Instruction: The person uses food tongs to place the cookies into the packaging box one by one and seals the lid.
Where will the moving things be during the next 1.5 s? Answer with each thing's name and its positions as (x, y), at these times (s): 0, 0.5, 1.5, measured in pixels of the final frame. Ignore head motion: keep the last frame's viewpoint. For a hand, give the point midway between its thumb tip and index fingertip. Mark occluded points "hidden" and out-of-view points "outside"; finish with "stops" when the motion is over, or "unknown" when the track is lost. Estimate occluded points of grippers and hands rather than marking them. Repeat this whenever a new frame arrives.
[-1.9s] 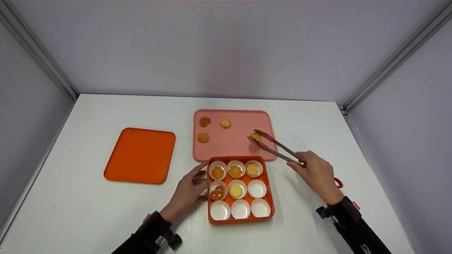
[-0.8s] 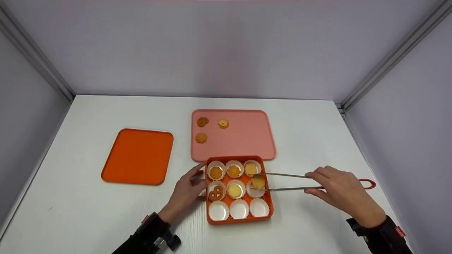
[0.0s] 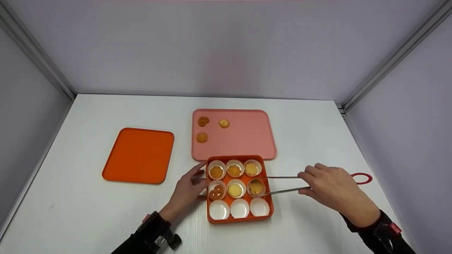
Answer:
metal tongs with red loop: (306, 182) (306, 181) (265, 136)
right hand: (300, 185) (299, 184) (264, 140)

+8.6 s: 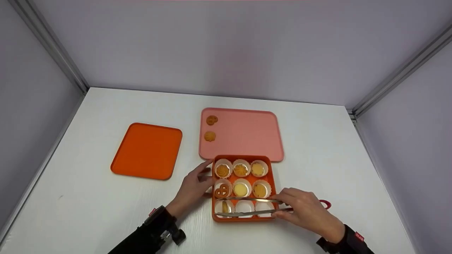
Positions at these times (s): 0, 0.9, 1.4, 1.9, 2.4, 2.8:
metal tongs with red loop: (270, 206) (288, 196) (288, 203) (281, 202) (275, 202) (274, 202)
right hand: (271, 209) (285, 200) (284, 207) (279, 206) (275, 206) (274, 207)

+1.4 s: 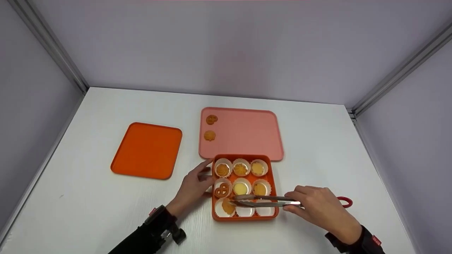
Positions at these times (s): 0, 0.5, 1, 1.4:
metal tongs with red loop: (288, 202) (281, 201) (275, 201) (274, 201)
right hand: (284, 206) (279, 205) (275, 205) (273, 206)

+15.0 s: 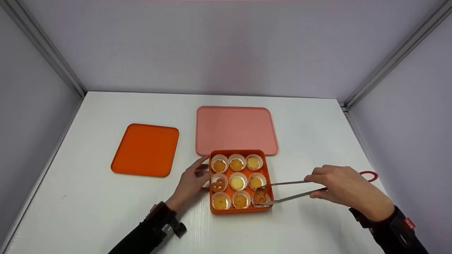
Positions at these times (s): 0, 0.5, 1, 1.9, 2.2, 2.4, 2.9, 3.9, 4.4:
metal tongs with red loop: (311, 186) (310, 186) (306, 185) (310, 151) (312, 152) (310, 153) stops
left hand: (209, 164) (209, 165) (209, 165) (209, 164) (210, 164) (210, 164) (201, 158) (120, 145) (108, 142)
right hand: (309, 191) (309, 190) (304, 189) (310, 157) (311, 155) (308, 154) (305, 156) (301, 145) (299, 144)

